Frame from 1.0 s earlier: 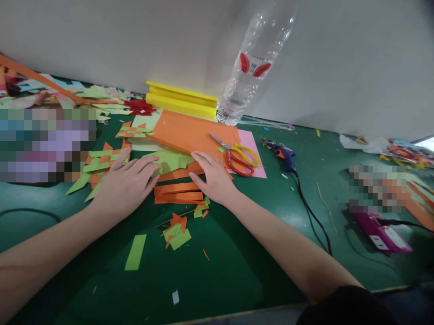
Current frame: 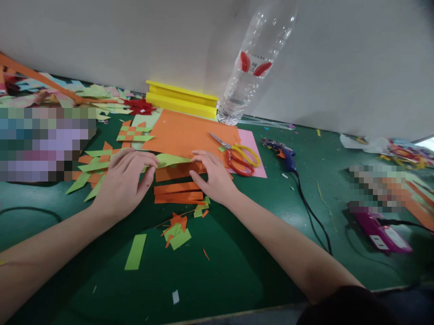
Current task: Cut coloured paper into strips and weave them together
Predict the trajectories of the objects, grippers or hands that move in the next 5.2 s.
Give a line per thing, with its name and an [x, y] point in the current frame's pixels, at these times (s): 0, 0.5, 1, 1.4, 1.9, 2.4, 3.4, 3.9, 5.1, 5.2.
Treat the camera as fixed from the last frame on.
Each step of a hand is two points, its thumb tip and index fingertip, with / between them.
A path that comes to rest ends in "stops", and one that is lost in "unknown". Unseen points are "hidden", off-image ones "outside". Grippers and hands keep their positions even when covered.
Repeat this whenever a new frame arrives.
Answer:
long light green paper sheet: [165, 160] [167, 160] [171, 133] [186, 136] [173, 150] [142, 154] [130, 178] [122, 156] [128, 149] [127, 149]
left hand: [152, 169]/[156, 171] [153, 170]/[158, 170] [150, 169]/[152, 144] [154, 169]/[158, 149] [168, 180]/[163, 154] [168, 182]/[170, 165] unknown
right hand: [193, 172]/[190, 163] [191, 173]/[186, 165] [197, 168]/[188, 155] [199, 168]/[189, 151] [190, 185]/[167, 181] [186, 191]/[164, 185] [185, 189]/[176, 191] [181, 191]/[172, 187] [179, 191]/[178, 168] [179, 189]/[179, 167]

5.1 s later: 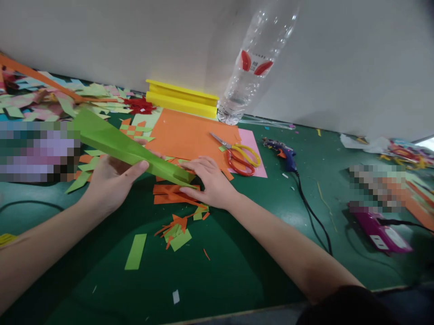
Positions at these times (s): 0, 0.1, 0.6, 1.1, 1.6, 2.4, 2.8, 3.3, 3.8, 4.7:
long light green paper sheet: [128, 148] [127, 148] [119, 149] [108, 157] [106, 153] [107, 145] [107, 145] [105, 144] [109, 133] [195, 134]
left hand: [150, 161]/[144, 146] [150, 160]/[143, 142] [148, 159]/[142, 138] [161, 180]/[160, 172] [162, 176]/[157, 173] [162, 172]/[157, 171] [162, 172]/[158, 172] [162, 172]/[156, 177] [160, 167]/[155, 174] [168, 194]/[179, 184]
right hand: [179, 190]/[178, 168] [180, 189]/[179, 167] [185, 178]/[186, 173] [186, 179]/[187, 176] [185, 180]/[187, 178] [186, 178]/[189, 181] stops

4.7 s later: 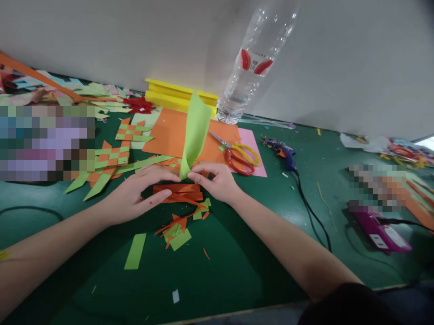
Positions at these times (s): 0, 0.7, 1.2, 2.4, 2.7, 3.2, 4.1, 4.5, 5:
long light green paper sheet: [195, 134] [148, 125] [147, 126] [150, 133] [150, 133] [149, 130] [147, 123] [147, 125] [143, 120]
left hand: [168, 194]/[179, 183] [171, 194]/[183, 183] [171, 192]/[183, 181] [170, 192]/[180, 187] [170, 192]/[179, 193] [169, 191]/[181, 191] [169, 190]/[180, 181] [168, 189]/[179, 180] [167, 187]/[179, 171]

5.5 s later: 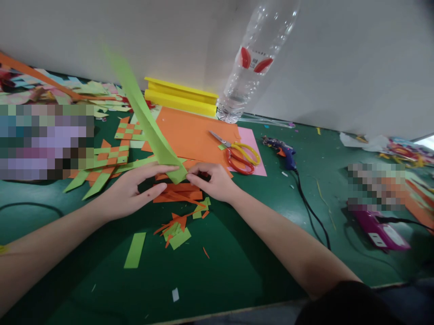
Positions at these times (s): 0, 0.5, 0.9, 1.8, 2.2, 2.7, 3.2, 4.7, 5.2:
long light green paper sheet: [142, 113] [147, 115] [145, 119] [138, 116] [134, 122] [132, 123] [142, 136] [171, 141] [174, 131]
left hand: [167, 185]/[178, 169] [164, 184]/[174, 157] [165, 181]/[171, 149] [162, 179]/[158, 136] [157, 174]/[149, 130] [155, 170]/[143, 127] [150, 167]/[131, 125] [141, 159]/[127, 125] [146, 160]/[128, 123]
right hand: [187, 178]/[188, 182] [187, 177]/[189, 181] [187, 178]/[190, 182] [187, 178]/[189, 182] [188, 178]/[190, 182] [189, 177]/[192, 181] [199, 171]/[203, 175] [219, 149]/[222, 156] [221, 149]/[209, 150]

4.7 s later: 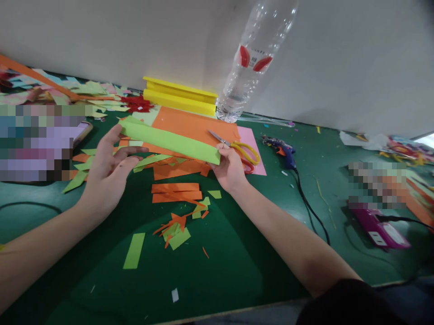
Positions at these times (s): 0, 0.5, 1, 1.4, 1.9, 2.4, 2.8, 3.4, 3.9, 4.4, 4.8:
long light green paper sheet: [170, 141] [172, 131] [202, 146] [222, 153] [228, 152] [224, 151] [229, 156] [225, 157] [226, 153] [223, 154] [219, 152]
left hand: [140, 159]/[125, 125] [145, 160]/[126, 123] [162, 185]/[157, 139] [167, 196]/[180, 165] [165, 198]/[183, 173] [165, 188]/[174, 165] [171, 197]/[170, 179] [173, 191]/[161, 196] unknown
right hand: [218, 149]/[221, 155] [220, 149]/[209, 150] [202, 158]/[198, 149] [198, 163]/[198, 164] [195, 168]/[197, 161] [191, 171]/[191, 163] [185, 182]/[185, 176] [177, 190]/[174, 179] [174, 187]/[173, 177] [175, 187]/[176, 178] [175, 187]/[176, 180]

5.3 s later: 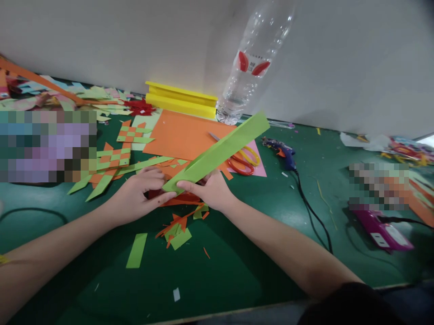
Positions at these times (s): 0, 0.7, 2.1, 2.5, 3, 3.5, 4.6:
long light green paper sheet: [218, 153] [217, 153] [220, 150] [232, 158] [228, 161] [228, 159] [231, 159]
left hand: [175, 192]/[155, 202] [175, 193]/[155, 203] [176, 186]/[162, 196] [181, 180]/[168, 192] [180, 184]/[165, 199] stops
right hand: [176, 188]/[177, 182] [176, 187]/[177, 182] [180, 178]/[183, 183] [185, 179]/[187, 177] [185, 184]/[186, 181] [184, 180]/[185, 182] [187, 186]/[187, 178]

